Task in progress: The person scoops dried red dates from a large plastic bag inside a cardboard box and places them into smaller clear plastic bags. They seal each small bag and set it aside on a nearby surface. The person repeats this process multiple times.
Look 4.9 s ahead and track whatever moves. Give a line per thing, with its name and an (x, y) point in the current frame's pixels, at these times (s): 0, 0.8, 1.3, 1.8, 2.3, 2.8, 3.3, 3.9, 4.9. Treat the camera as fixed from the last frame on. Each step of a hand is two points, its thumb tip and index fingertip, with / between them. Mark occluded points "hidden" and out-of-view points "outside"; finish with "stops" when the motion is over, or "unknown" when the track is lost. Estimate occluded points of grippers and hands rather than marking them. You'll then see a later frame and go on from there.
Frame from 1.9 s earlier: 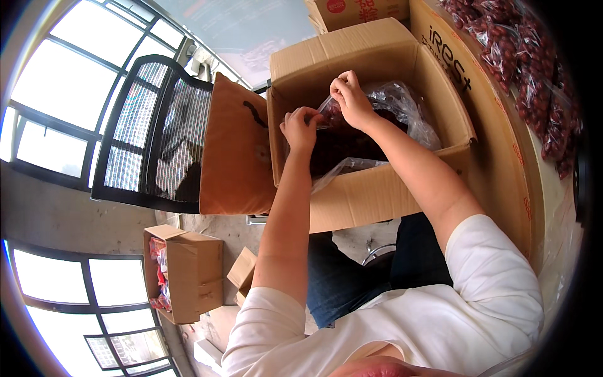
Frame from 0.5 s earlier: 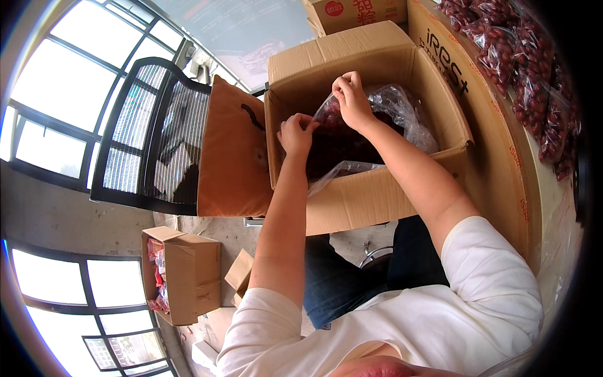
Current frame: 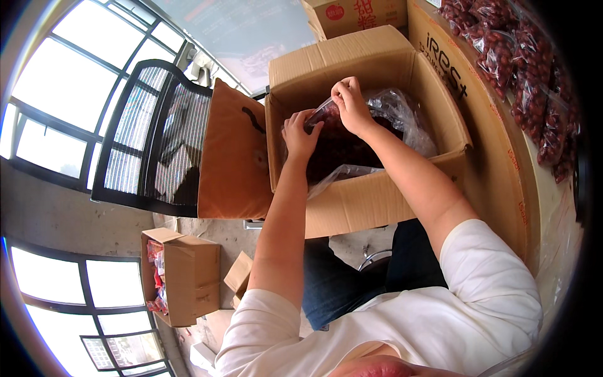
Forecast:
small clear bag filled with red dates: (327, 118) (311, 116) (431, 62) hidden hidden hidden hidden hidden hidden
large clear plastic liner bag of dates: (366, 141) (366, 141) (366, 141) (366, 141) (366, 141) (357, 143) (355, 147) (354, 150) (341, 134)
left hand: (316, 122)/(311, 118) (291, 113)/(296, 115) (298, 113)/(303, 111) (295, 114)/(300, 117) (302, 110)/(307, 110) (323, 147)/(319, 151) (321, 145)/(308, 134) (333, 154)/(322, 157) (294, 120)/(270, 110)
right hand: (335, 96)/(336, 96) (317, 144)/(316, 90) (424, 64)/(453, 39) unknown

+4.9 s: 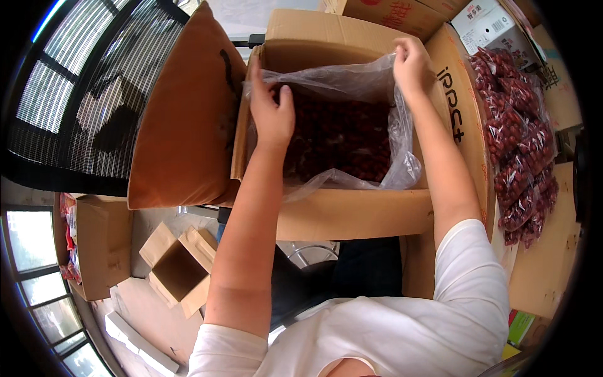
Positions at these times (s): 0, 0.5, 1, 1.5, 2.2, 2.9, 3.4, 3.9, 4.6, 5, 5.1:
large clear plastic liner bag of dates: (337, 130) (336, 131) (348, 132) (353, 122) (344, 115) (362, 128) (380, 129) (358, 118) (336, 119) (331, 113) (333, 114)
left hand: (284, 90)/(258, 65) (279, 84)/(271, 77) (289, 86)/(277, 79) (289, 88)/(295, 73) (310, 109)/(312, 101) (353, 93)/(360, 82) (384, 96)/(409, 85) (339, 125)/(337, 126) (310, 106)/(300, 103) (310, 112)/(303, 108) (321, 118)/(319, 107)
right hand: (395, 52)/(394, 47) (365, 83)/(365, 56) (430, 97)/(449, 79) (458, 231)/(474, 218) (457, 316)/(487, 303) (476, 315)/(489, 315) (473, 317)/(482, 315) stops

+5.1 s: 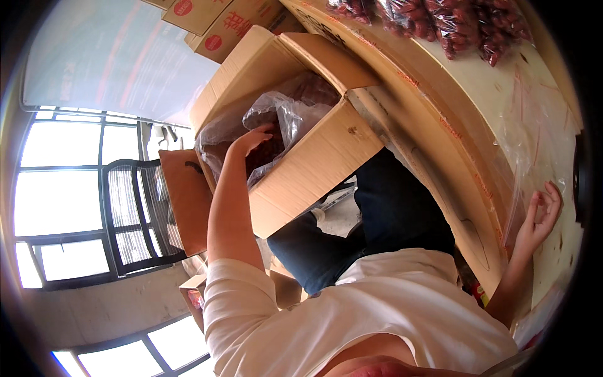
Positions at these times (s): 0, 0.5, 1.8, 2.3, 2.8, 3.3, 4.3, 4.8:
large clear plastic liner bag of dates: (267, 130) (271, 117) (259, 130) (261, 125) (258, 131) stops
empty clear zip bag with red strip: hidden hidden hidden hidden (508, 194) (521, 196) (285, 253) (298, 242)
left hand: (264, 139)/(263, 132) (276, 75)/(236, 53) (209, 131)/(206, 126) (221, 141)/(224, 136) (242, 172)/(242, 165) (231, 203)/(231, 196) (279, 255)/(258, 241) (289, 250)/(273, 238)
right hand: (537, 192)/(545, 181) (539, 194)/(547, 183) (538, 192)/(544, 181) (535, 189)/(543, 179) (495, 214)/(526, 183) (523, 208)/(527, 209) (292, 242)/(295, 236) (307, 233)/(308, 227)

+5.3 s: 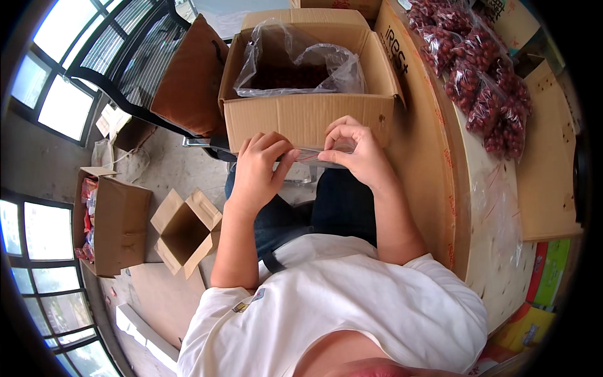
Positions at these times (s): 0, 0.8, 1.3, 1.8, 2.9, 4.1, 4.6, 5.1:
empty clear zip bag with red strip: (313, 158) (306, 155) (306, 152) (301, 153) (302, 157) (285, 132) (270, 62) (272, 59)
left hand: (293, 153)/(287, 153) (279, 152)/(292, 132) (275, 153)/(284, 130) (273, 155)/(281, 132) (276, 159)/(287, 137) (253, 136)/(260, 110) (225, 72)/(225, 47) (233, 66)/(233, 44)
right hand: (322, 155)/(327, 143) (431, 113)/(373, 78) (440, 130)/(370, 79) (483, 172)/(400, 83) (494, 213)/(404, 97) (490, 186)/(399, 86) (504, 214)/(475, 249) (490, 240)/(440, 254)

